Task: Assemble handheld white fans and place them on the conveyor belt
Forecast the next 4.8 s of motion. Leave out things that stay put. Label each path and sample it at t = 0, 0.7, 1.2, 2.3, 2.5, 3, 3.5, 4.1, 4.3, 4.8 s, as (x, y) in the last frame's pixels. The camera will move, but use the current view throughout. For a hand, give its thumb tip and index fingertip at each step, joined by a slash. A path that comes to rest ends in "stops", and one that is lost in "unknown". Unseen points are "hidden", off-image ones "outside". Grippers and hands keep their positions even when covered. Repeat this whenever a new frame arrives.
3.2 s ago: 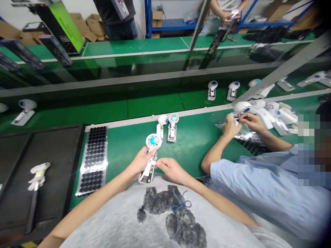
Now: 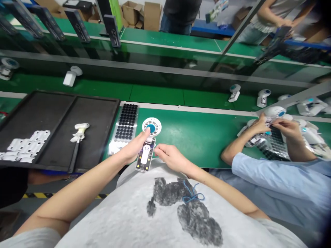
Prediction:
white handheld fan: (148, 143) (110, 138) (109, 136) (150, 121) (179, 128) (216, 135) (220, 117) (205, 119) (203, 121) (195, 120)
white USB cable: (156, 149) (134, 136) (133, 136) (184, 119) (213, 123) (238, 130) (222, 123) (209, 121) (207, 122) (206, 121)
round black sticker: hidden hidden hidden (171, 127) (196, 131) (221, 138) (209, 128) (200, 126) (197, 128) (193, 128)
left hand: (152, 129)/(158, 136) (119, 129)/(120, 131) (118, 130)/(119, 132) (143, 111)/(154, 112) (165, 114)/(175, 116) (185, 113)/(201, 116) (191, 104)/(204, 102) (182, 105)/(200, 106) (182, 105)/(199, 107) (182, 105)/(195, 102)
right hand: (154, 149)/(157, 158) (132, 137)/(132, 137) (130, 138)/(132, 138) (173, 122)/(174, 127) (199, 124)/(198, 131) (227, 130)/(218, 137) (210, 124)/(208, 129) (202, 122)/(199, 127) (198, 124)/(196, 126) (193, 123)/(198, 126)

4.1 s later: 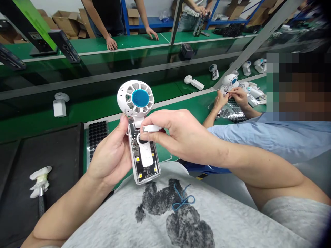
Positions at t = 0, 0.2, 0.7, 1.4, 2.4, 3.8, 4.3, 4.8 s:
white handheld fan: (140, 132) (140, 133) (137, 132) (137, 114) (167, 74) stops
white handheld fan: (61, 104) (61, 104) (61, 104) (61, 104) (89, 88) (170, 115) (182, 118) (178, 102)
white USB cable: (151, 128) (150, 130) (149, 129) hidden (164, 108) (159, 140) (167, 139) (197, 132)
left hand: (125, 117)/(143, 113) (125, 118)/(143, 113) (124, 118)/(138, 109) (129, 106)/(140, 108) (93, 90)/(84, 87) (143, 110)/(155, 125) (163, 114)/(163, 129) (163, 103)/(161, 114)
right hand: (142, 133)/(143, 138) (140, 136)/(141, 138) (137, 136)/(143, 137) (141, 140)/(139, 118) (165, 107)/(163, 111) (160, 140)/(161, 145) (167, 139)/(169, 143) (195, 130)/(194, 135)

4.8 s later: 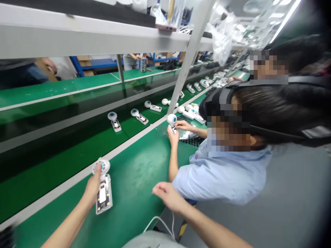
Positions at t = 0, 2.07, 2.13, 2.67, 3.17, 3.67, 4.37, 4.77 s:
white handheld fan: (103, 185) (172, 123) stops
white handheld fan: hidden hidden hidden outside outside outside (92, 200) (126, 160)
white USB cable: (155, 191) (60, 233) (59, 231) outside outside outside hidden hidden
right hand: (152, 190)/(153, 197) (51, 234)/(64, 237) (52, 232)/(64, 235) outside outside outside (139, 200)/(137, 204) (140, 193)/(139, 196)

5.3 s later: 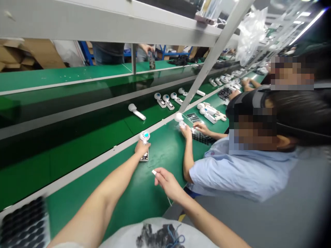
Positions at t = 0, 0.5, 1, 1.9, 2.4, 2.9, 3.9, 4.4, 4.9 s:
white handheld fan: (145, 145) (134, 176) (141, 198) (132, 164) (143, 150) stops
white handheld fan: outside outside outside outside outside (4, 163) outside hidden hidden
white USB cable: (155, 173) (146, 185) (152, 206) (171, 171) (152, 166) (137, 176) outside outside outside
left hand: (152, 140)/(149, 144) (136, 164)/(137, 166) (149, 186)/(146, 178) (138, 155)/(136, 159) (114, 138)/(108, 135) (15, 155)/(17, 155) outside/(104, 239) outside outside
right hand: (156, 172)/(154, 176) (149, 185)/(148, 188) (151, 207)/(153, 212) (167, 170)/(168, 177) (151, 166)/(151, 172) (135, 178)/(136, 180) outside outside outside

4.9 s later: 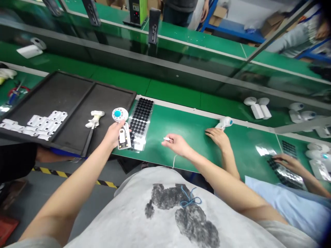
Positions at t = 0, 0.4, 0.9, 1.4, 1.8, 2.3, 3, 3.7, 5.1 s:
white handheld fan: (123, 127) (130, 131) (129, 131) (129, 130) (151, 122) (224, 138) (232, 136) (231, 135) (227, 137)
white USB cable: (168, 139) (145, 132) (141, 132) (143, 127) (184, 121) (282, 143) (268, 146) (264, 145) (297, 152)
round black sticker: hidden hidden hidden hidden (175, 127) (261, 144) (253, 149) (251, 149) (276, 160)
left hand: (127, 121)/(126, 124) (133, 125)/(133, 127) (131, 125)/(131, 127) (131, 124)/(131, 126) (150, 115)/(155, 116) (236, 125)/(239, 130) (243, 127)/(253, 129) (243, 127)/(257, 131) (252, 129)/(268, 132)
right hand: (161, 144)/(164, 145) (142, 133)/(142, 134) (140, 132)/(139, 134) (140, 128)/(141, 130) (177, 123)/(182, 130) (266, 141)/(268, 151) (258, 146)/(256, 150) (255, 145)/(255, 149) (274, 155)/(290, 161)

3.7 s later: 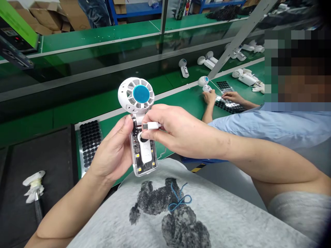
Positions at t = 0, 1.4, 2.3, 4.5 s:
white handheld fan: (141, 126) (137, 130) (134, 117) (140, 78)
white USB cable: (152, 125) (155, 126) (175, 101) (138, 107)
round black sticker: (143, 137) (140, 147) (133, 110) hidden
left hand: (132, 118)/(142, 116) (126, 122)/(140, 115) (134, 107)/(137, 100) unknown
right hand: (144, 132)/(146, 134) (140, 142)/(151, 141) (170, 100)/(174, 109) (136, 104)/(137, 111)

